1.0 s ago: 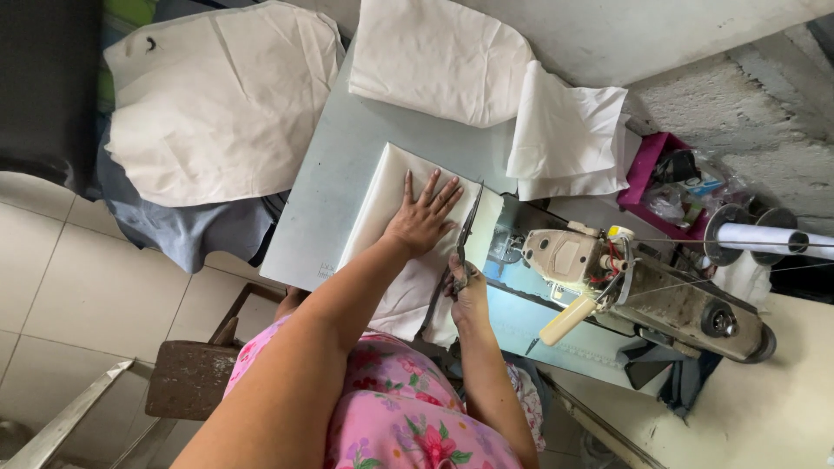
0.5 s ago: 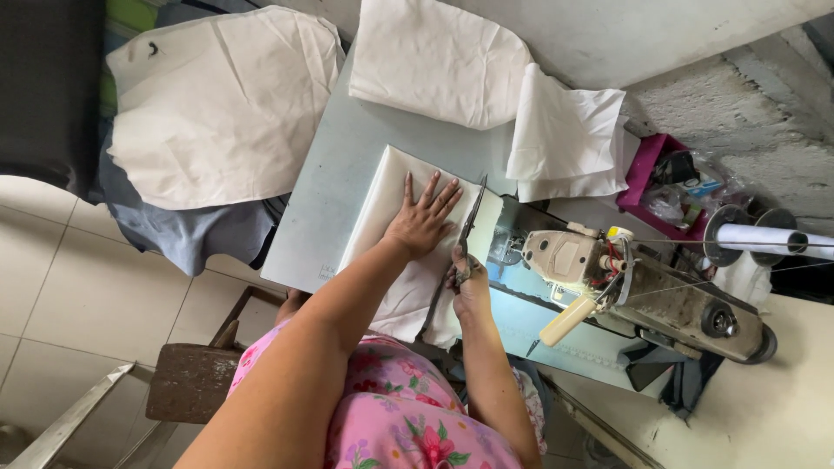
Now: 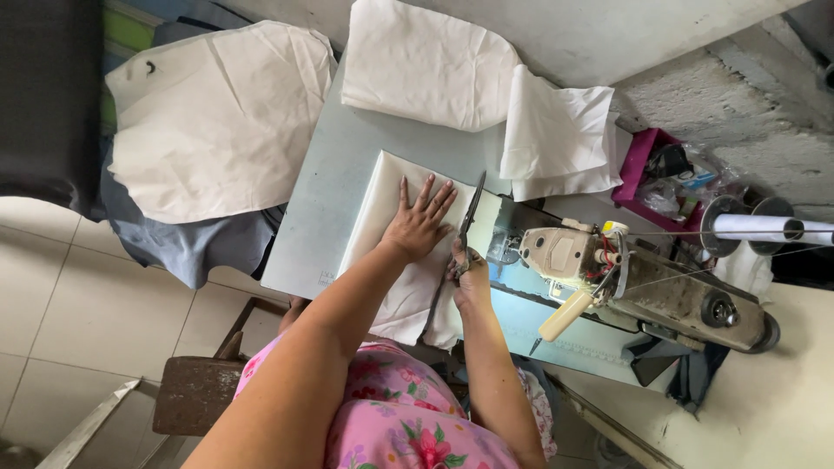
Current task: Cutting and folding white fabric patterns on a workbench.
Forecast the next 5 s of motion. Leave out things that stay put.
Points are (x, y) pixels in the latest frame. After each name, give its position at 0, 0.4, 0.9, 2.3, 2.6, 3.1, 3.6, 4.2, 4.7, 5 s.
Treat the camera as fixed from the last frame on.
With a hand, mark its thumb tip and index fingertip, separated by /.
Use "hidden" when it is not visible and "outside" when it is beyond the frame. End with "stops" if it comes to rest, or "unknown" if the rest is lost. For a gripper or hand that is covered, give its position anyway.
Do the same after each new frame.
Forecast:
large metal scissors: (464, 234) (457, 316) (470, 373) (416, 326) (418, 322) (439, 326) (447, 301) (442, 304) (444, 301) (439, 308)
folded white fabric piece: (404, 248) (404, 248) (413, 246) (425, 240) (432, 250) (452, 256) stops
white fabric scrap strip: (474, 253) (479, 304) (453, 340) stops
left hand: (450, 227)/(457, 192) (454, 220)/(468, 188) (375, 201)/(361, 192) (390, 253)/(402, 238) (396, 249)/(401, 240) (392, 247)/(399, 233) (406, 238)/(413, 207) (406, 238)/(415, 208) (402, 250)/(410, 214) (403, 257)/(412, 220)
right hand: (455, 236)/(453, 258) (442, 334)/(441, 346) (450, 373)/(456, 377) (398, 339)/(409, 360) (414, 337)/(386, 353) (462, 363)/(422, 362) (476, 342)/(433, 342) (468, 343)/(425, 340) (465, 336)/(428, 337) (440, 342)/(426, 347)

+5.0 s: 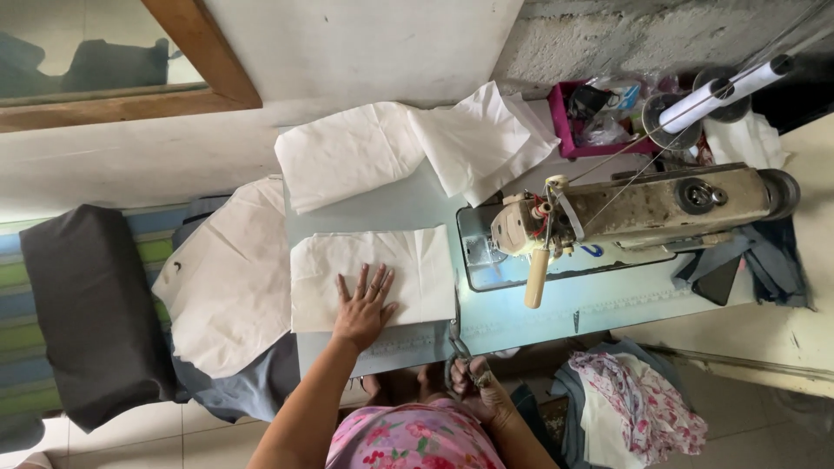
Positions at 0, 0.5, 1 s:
large metal scissors: (456, 331) (457, 322) (460, 297)
left hand: (398, 304)/(392, 271) (399, 314)/(396, 280) (400, 331)/(399, 295)
right hand: (471, 361)/(465, 372) (483, 338)/(455, 351) (489, 320)/(461, 334)

